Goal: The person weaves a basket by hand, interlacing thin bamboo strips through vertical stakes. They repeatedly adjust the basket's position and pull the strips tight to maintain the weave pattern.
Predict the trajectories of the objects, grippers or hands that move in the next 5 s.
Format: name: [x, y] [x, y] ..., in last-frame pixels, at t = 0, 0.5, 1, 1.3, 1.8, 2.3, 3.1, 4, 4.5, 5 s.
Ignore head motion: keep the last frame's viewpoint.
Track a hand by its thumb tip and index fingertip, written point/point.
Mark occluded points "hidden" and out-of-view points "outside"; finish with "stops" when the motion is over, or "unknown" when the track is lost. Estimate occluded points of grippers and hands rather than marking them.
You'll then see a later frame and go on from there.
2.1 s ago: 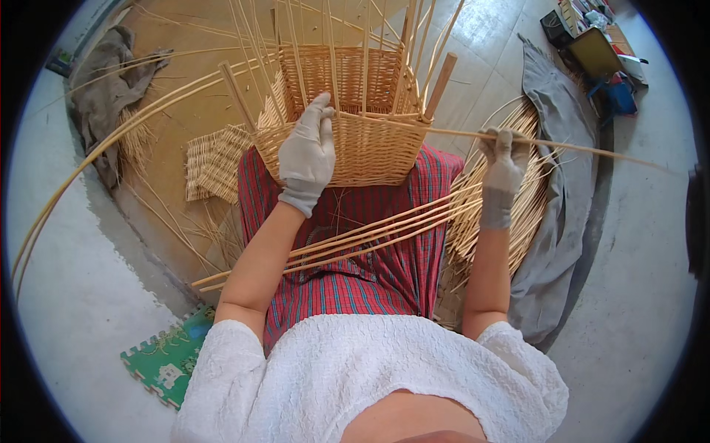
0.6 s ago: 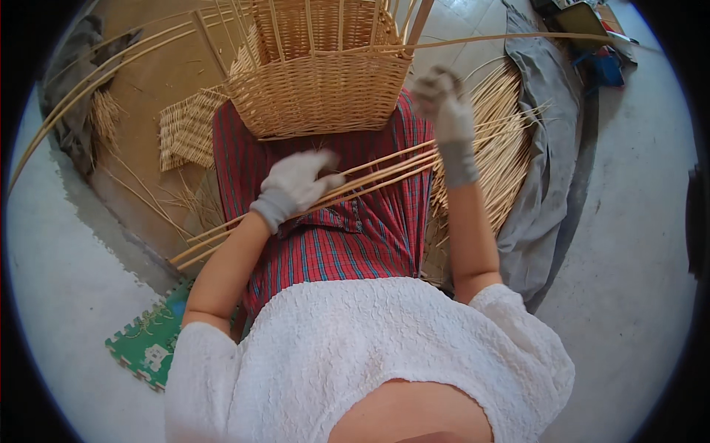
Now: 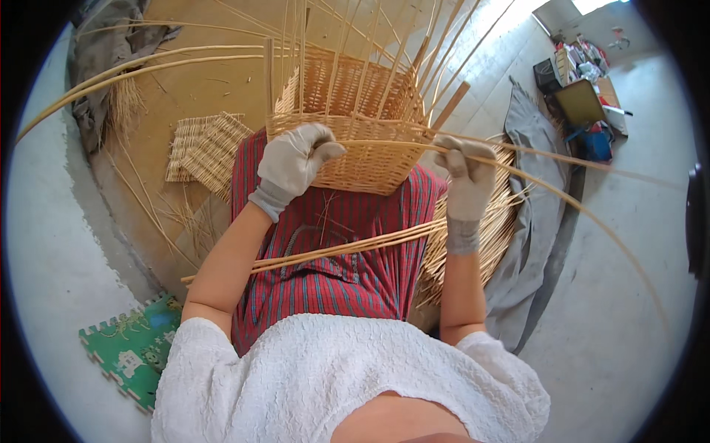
thin bamboo strip: [510, 169] [508, 176] [393, 10] [451, 121] [517, 158] [479, 89] [369, 116] hidden hidden hidden
thin bamboo strip: [361, 243] [361, 243] [361, 243] [361, 243] [361, 243] [361, 243] [361, 243] [393, 238] [371, 196] [470, 151]
thin bamboo strip: [361, 246] [361, 246] [361, 246] [361, 246] [361, 246] [361, 246] [361, 246] [361, 246] [365, 204] [369, 192]
left hand: [335, 146]/[330, 132] [339, 109]/[333, 87] [369, 112]/[359, 118] [368, 114]/[360, 127] [375, 86]/[366, 69] [409, 120]/[403, 130] [375, 115]/[390, 95] [375, 235]/[377, 217] [341, 195]/[347, 180] [305, 127]/[294, 95]
right hand: [458, 148]/[466, 142] [475, 165]/[482, 162] [399, 7]/outside [451, 127]/[452, 115] [490, 148]/[486, 147] [494, 69]/[501, 58] [378, 142]/[404, 109] [426, 107]/[439, 107] [406, 190]/[394, 177] [463, 145]/[465, 141]

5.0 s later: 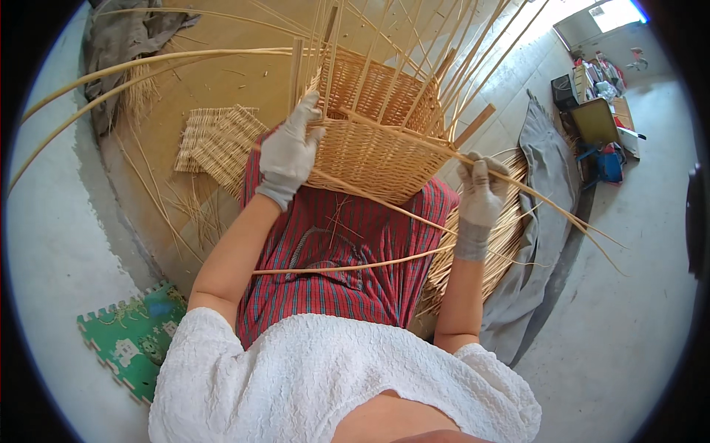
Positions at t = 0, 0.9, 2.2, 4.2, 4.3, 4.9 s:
thin bamboo strip: [488, 172] [386, 30] [471, 112] hidden hidden hidden
thin bamboo strip: [383, 203] [383, 203] [383, 203] [490, 160] [412, 68] [506, 148]
left hand: [322, 131]/[313, 97] [369, 112]/[359, 127] [416, 123]/[402, 134] [347, 115]/[342, 118] [346, 112]/[340, 124] [353, 115]/[343, 125]
right hand: [480, 163]/[483, 160] [398, 24]/outside [475, 107]/[489, 85] [463, 140]/[466, 136] [425, 50]/[422, 33] [443, 131]/[417, 129]

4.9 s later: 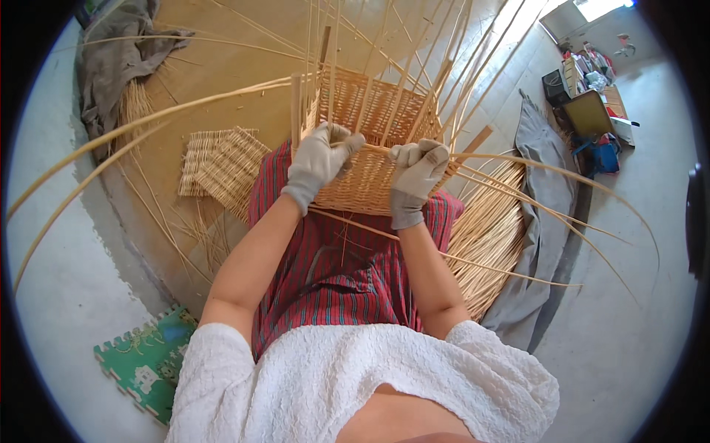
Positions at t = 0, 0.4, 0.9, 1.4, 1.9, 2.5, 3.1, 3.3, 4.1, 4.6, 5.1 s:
thin bamboo strip: [505, 157] [512, 183] [518, 181] [520, 193] [515, 157] hidden hidden hidden hidden hidden hidden
thin bamboo strip: [444, 254] [444, 254] [444, 254] [444, 254] [444, 254] [434, 212] [349, 330] [339, 324] [346, 305] [459, 155] [395, 114]
left hand: [356, 134]/[346, 145] [393, 137]/[385, 137] [400, 130]/[390, 137] [434, 146]/[430, 142] [440, 152]/[431, 143] [326, 202]/[339, 195] [294, 153]/[294, 134] [300, 153]/[301, 132] [282, 89]/[310, 113] [271, 84]/[302, 122] [320, 138]/[313, 128]
right hand: [444, 147]/[419, 146] [462, 160]/[476, 156] [481, 165]/[483, 155] [501, 171]/[510, 174] [475, 156]/[486, 158] [392, 243]/[391, 228] [238, 274]/[232, 236] [232, 262]/[231, 230] [273, 247]/[276, 245] [377, 148]/[388, 150] [367, 118]/[374, 93]

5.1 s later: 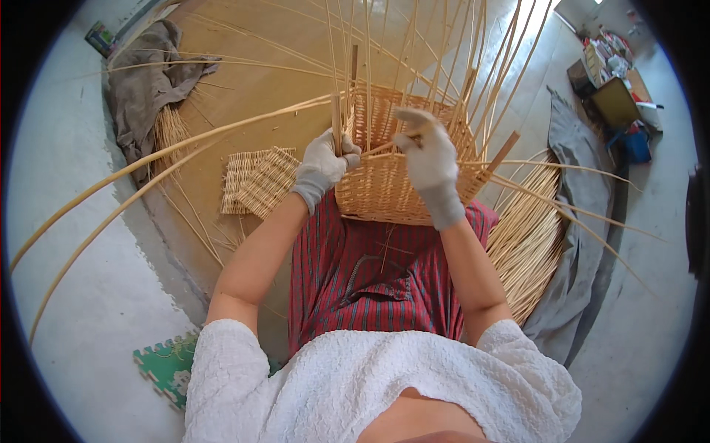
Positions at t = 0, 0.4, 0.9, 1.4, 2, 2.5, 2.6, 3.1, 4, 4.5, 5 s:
woven wicker basket: [405, 157] [402, 157] [400, 158] [405, 158] [398, 160] [407, 160] [406, 162] [404, 165] [491, 191] [454, 146] [413, 149]
thin bamboo strip: [422, 131] [489, 167] [480, 177] [444, 114] [552, 145] [506, 105] [505, 58] [549, 225] hidden hidden hidden
left hand: [356, 157]/[348, 148] [358, 158]/[345, 154] [348, 135]/[333, 138] [400, 154]/[397, 159] [409, 133]/[389, 124] [451, 149]/[444, 156] [453, 146]/[445, 156] [454, 159]/[442, 168] [499, 299]/[525, 270] [391, 157]/[377, 131] [345, 165]/[341, 159]
right hand: [397, 135]/[401, 110] [431, 145]/[424, 137] [436, 157]/[439, 150] [434, 122]/[438, 95] [473, 165]/[465, 154] [486, 113]/[500, 87] [480, 91]/[492, 56] [521, 217]/[523, 205] [553, 228]/[553, 222] [495, 186]/[513, 176] [415, 215]/[425, 187]

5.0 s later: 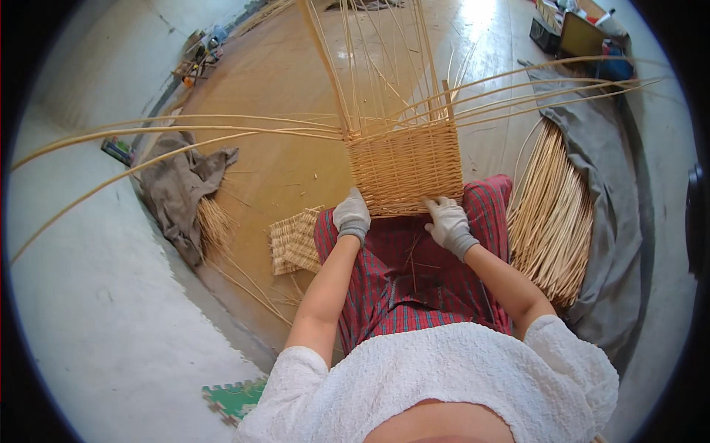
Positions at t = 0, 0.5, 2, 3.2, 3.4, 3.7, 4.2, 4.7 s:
left hand: [357, 200]/[353, 197] [364, 208]/[360, 204] [390, 166]/[366, 138] [389, 147]/[388, 159] [390, 143]/[386, 151] [385, 132]/[377, 131] [432, 137]/[426, 153] [345, 173]/[339, 172]
right hand: [427, 220]/[427, 194] [414, 225]/[410, 214] [361, 68]/[343, 48] [403, 104]/[398, 87] [450, 137]/[448, 132] [461, 138]/[462, 133] [439, 78]/[443, 62] [425, 186]/[421, 180]

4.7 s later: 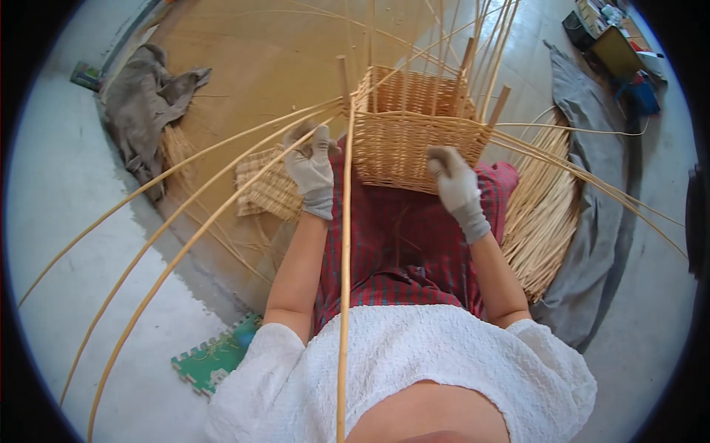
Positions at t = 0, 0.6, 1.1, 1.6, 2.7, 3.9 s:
woven wicker basket: [416, 133] [416, 133] [406, 119] [406, 127] [412, 130] [402, 129]
left hand: [333, 132]/[325, 127] [293, 104]/[303, 88] [372, 119]/[356, 101] [374, 108]/[356, 98] [411, 100]/[406, 117] [460, 119]/[452, 98]
right hand: [426, 164]/[423, 155] [400, 177]/[402, 181] [449, 122]/[451, 113] [387, 57]/[384, 34] [445, 50]/[450, 31] [555, 121]/[561, 111]

